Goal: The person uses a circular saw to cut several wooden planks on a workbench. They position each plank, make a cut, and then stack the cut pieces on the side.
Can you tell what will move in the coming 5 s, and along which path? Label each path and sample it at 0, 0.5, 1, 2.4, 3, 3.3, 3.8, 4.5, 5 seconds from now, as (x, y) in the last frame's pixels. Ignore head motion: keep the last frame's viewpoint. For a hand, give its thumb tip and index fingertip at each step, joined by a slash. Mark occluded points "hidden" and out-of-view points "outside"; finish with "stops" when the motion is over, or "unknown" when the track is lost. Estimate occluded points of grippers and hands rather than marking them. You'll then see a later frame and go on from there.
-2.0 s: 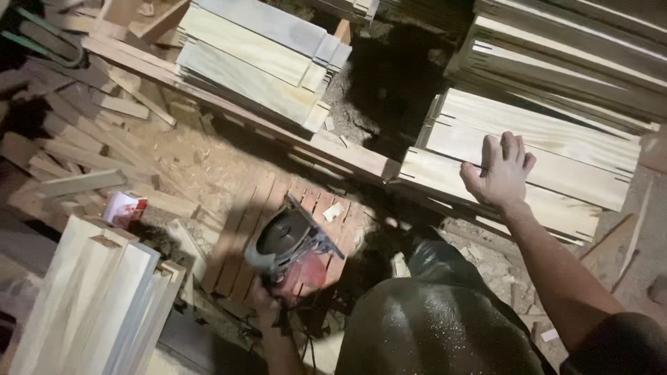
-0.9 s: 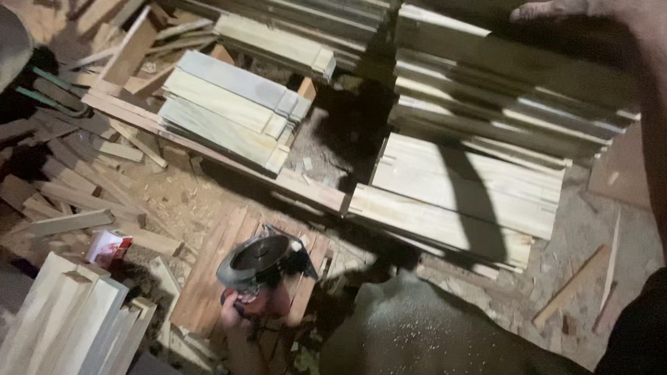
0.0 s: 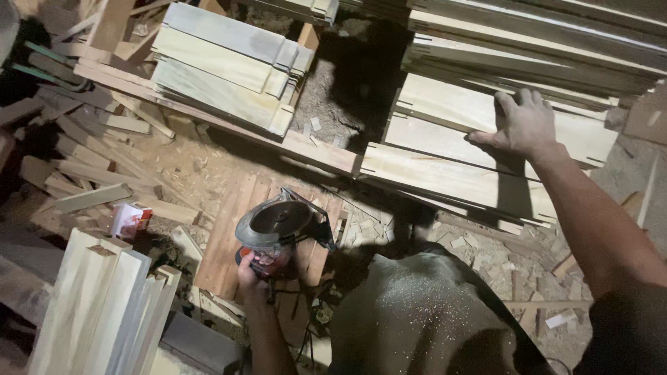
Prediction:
red and grey circular saw: (279, 234) (286, 229) (293, 231) (356, 183) (361, 179) (360, 176) (360, 172) (361, 168) (358, 166)
pale wooden plank with slotted ends: (507, 120) (482, 141) (484, 142) (479, 151) stops
left hand: (252, 248)/(257, 252) (254, 237)/(259, 246) (274, 228)/(274, 219) (329, 154)/(344, 175) (337, 147)/(347, 171) (333, 144)/(343, 169) (338, 140)/(347, 167) (338, 138)/(349, 162) (336, 135)/(344, 157)
right hand: (471, 144)/(501, 99) (455, 166)/(459, 115) (396, 166)/(407, 123) (398, 164)/(410, 124) (397, 167)/(409, 127) stops

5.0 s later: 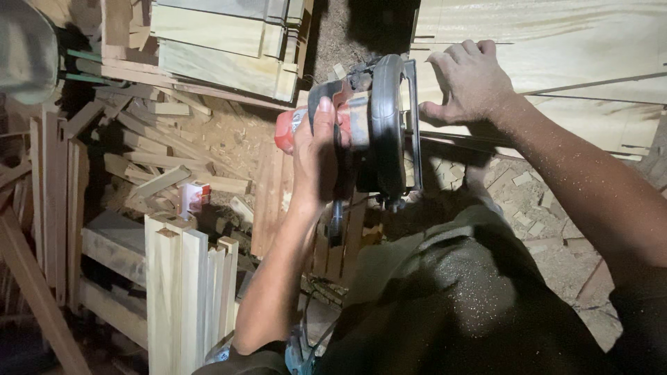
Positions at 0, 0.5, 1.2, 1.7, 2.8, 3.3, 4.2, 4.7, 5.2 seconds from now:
red and grey circular saw: (356, 128) (358, 119) (358, 109) (360, 103) (343, 70) (283, 165) (276, 183) (295, 185) (349, 150)
pale wooden plank with slotted ends: (529, 69) (532, 70) (532, 72) (535, 76) (538, 75) (508, 74) (533, 24) (518, 66) (521, 67)
left hand: (322, 99)/(341, 121) (322, 90)/(347, 112) (322, 83)/(347, 79) (322, 75)/(348, 75) (295, 22)/(323, 57) (235, 146)/(267, 154) (233, 178)/(258, 168) (257, 180)/(284, 162) (308, 140)/(340, 130)
right hand: (425, 110)/(439, 56) (426, 112)/(440, 59) (427, 115)/(441, 63) (426, 118)/(441, 66) (429, 113)/(440, 66) (407, 137)/(393, 97) (586, 11)/(596, 6) (517, 79)/(519, 87) (427, 106)/(439, 49)

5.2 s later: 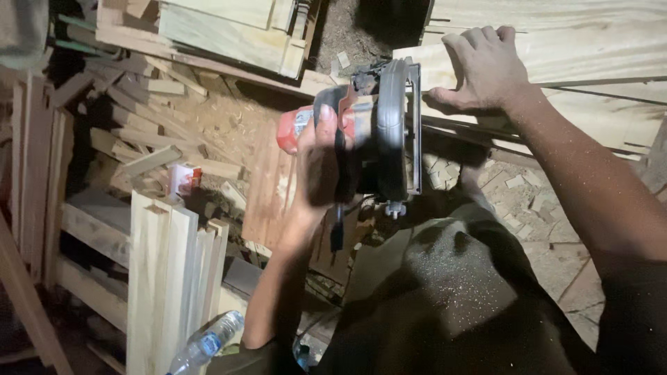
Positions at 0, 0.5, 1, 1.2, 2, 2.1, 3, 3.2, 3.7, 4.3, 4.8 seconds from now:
red and grey circular saw: (360, 127) (377, 114) (379, 107) (379, 105) (378, 100) (377, 97) (379, 84) (382, 79) (383, 68) (385, 53) (378, 39)
pale wooden plank with slotted ends: (532, 60) (539, 62) (539, 62) (539, 64) (537, 66) (538, 65) (541, 66) (543, 66) (547, 68) stops
left hand: (320, 113)/(351, 107) (337, 90)/(357, 116) (344, 73)/(364, 101) (343, 74)/(362, 102) (344, 66)/(359, 97) (344, 65)/(361, 95) (343, 48)/(361, 79) (348, 43)/(367, 75) (349, 26)/(368, 60) (350, 5)/(369, 45) outside/(359, 18)
right hand: (434, 96)/(450, 38) (435, 96)/(452, 40) (438, 96)/(453, 41) (439, 96)/(453, 42) (438, 96)/(453, 43) (438, 96)/(452, 43) (438, 99)/(454, 46) stops

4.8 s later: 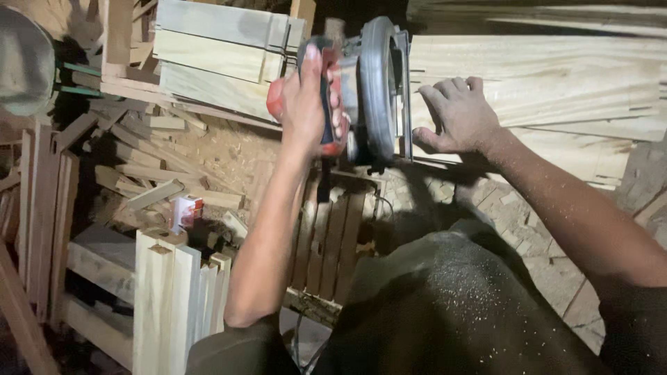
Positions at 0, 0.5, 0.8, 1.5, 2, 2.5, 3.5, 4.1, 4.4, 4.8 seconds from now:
red and grey circular saw: (348, 94) (319, 157) (346, 164) (361, 147) (364, 133) (366, 109) (308, 175) (295, 225) (296, 225) (302, 227)
pale wooden plank with slotted ends: (513, 102) (510, 100) (509, 92) (513, 94) (518, 96) (529, 92) (533, 82) (514, 79) (512, 78) (519, 79)
left hand: (306, 45)/(331, 77) (280, 134)/(309, 150) (312, 146)/(341, 150) (325, 122)/(349, 133) (328, 101)/(346, 124) (329, 69)/(350, 97) (268, 153)/(292, 160) (259, 214)/(280, 195) (262, 211)/(285, 207) (268, 213)/(289, 209)
right hand: (419, 132)/(428, 86) (419, 125)/(427, 82) (419, 132)/(429, 80) (417, 131)/(428, 83) (419, 130)/(431, 85) (421, 129)/(433, 85) (409, 104)/(426, 85) (407, 94)/(414, 74) (410, 112)/(409, 77) (430, 120)/(427, 66)

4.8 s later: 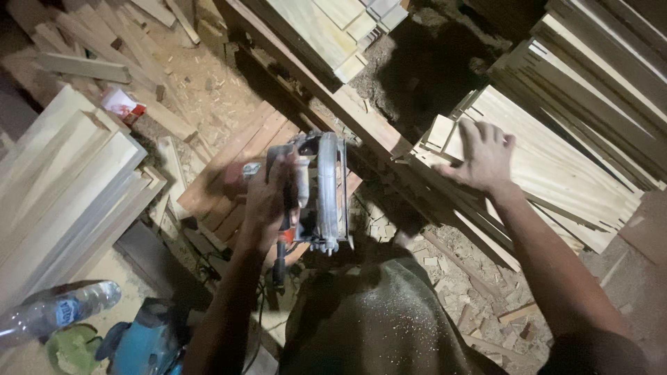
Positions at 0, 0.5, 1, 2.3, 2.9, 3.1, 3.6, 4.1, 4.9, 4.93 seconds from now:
red and grey circular saw: (300, 190) (295, 191) (306, 198) (421, 178) (434, 172) (437, 171) (439, 170) (440, 167) (445, 158) (445, 158)
pale wooden plank with slotted ends: (521, 180) (506, 192) (518, 172) (515, 194) stops
left hand: (278, 157)/(296, 166) (272, 158)/(287, 169) (280, 162)/(297, 172) (413, 143)/(415, 163) (432, 130)/(419, 157) (436, 131)/(423, 156) (437, 126)/(423, 152) (440, 124)/(428, 150) (445, 114)/(435, 143) (446, 113)/(436, 142)
right hand: (439, 168)/(462, 126) (488, 205)/(497, 158) (507, 151)/(503, 134) (444, 180)/(475, 146) (442, 180)/(474, 147) (443, 180)/(473, 147) (444, 181)/(472, 150) (441, 182)/(471, 151) stops

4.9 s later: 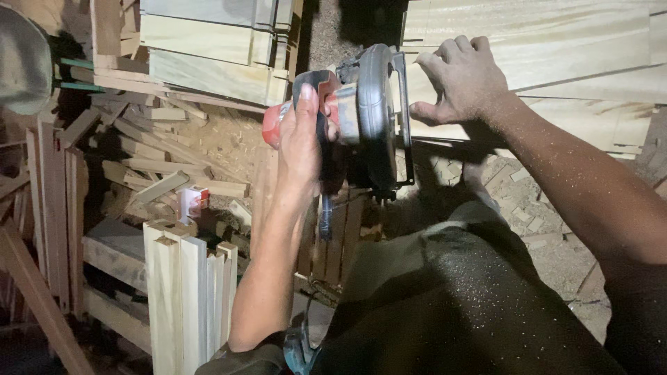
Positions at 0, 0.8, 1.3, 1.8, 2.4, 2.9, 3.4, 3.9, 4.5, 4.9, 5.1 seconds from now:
red and grey circular saw: (346, 118) (347, 109) (347, 103) (346, 97) (345, 82) (338, 77) (350, 134) (349, 124) (348, 91) (336, 82) (315, 104)
pale wooden plank with slotted ends: (504, 71) (505, 74) (505, 74) (505, 73) (508, 71) (505, 72) (508, 66) (506, 67) (509, 66) (532, 70) (520, 64)
left hand: (304, 86)/(332, 109) (302, 76)/(326, 101) (301, 70)/(326, 94) (300, 64)/(324, 89) (297, 40)/(322, 71) (290, 36)/(318, 71) (309, 112)/(332, 113) (307, 102)/(334, 118) (301, 55)/(328, 83) (281, 24)/(311, 57) (260, 62)/(292, 85)
right hand: (413, 115)/(428, 65) (413, 118)/(427, 66) (413, 118)/(427, 67) (414, 119)/(429, 68) (416, 116)/(429, 65) (418, 111)/(429, 66) (413, 113)/(424, 59) (413, 114)/(427, 63) (416, 113)/(430, 65) (432, 97)/(432, 63) (430, 90)/(432, 55)

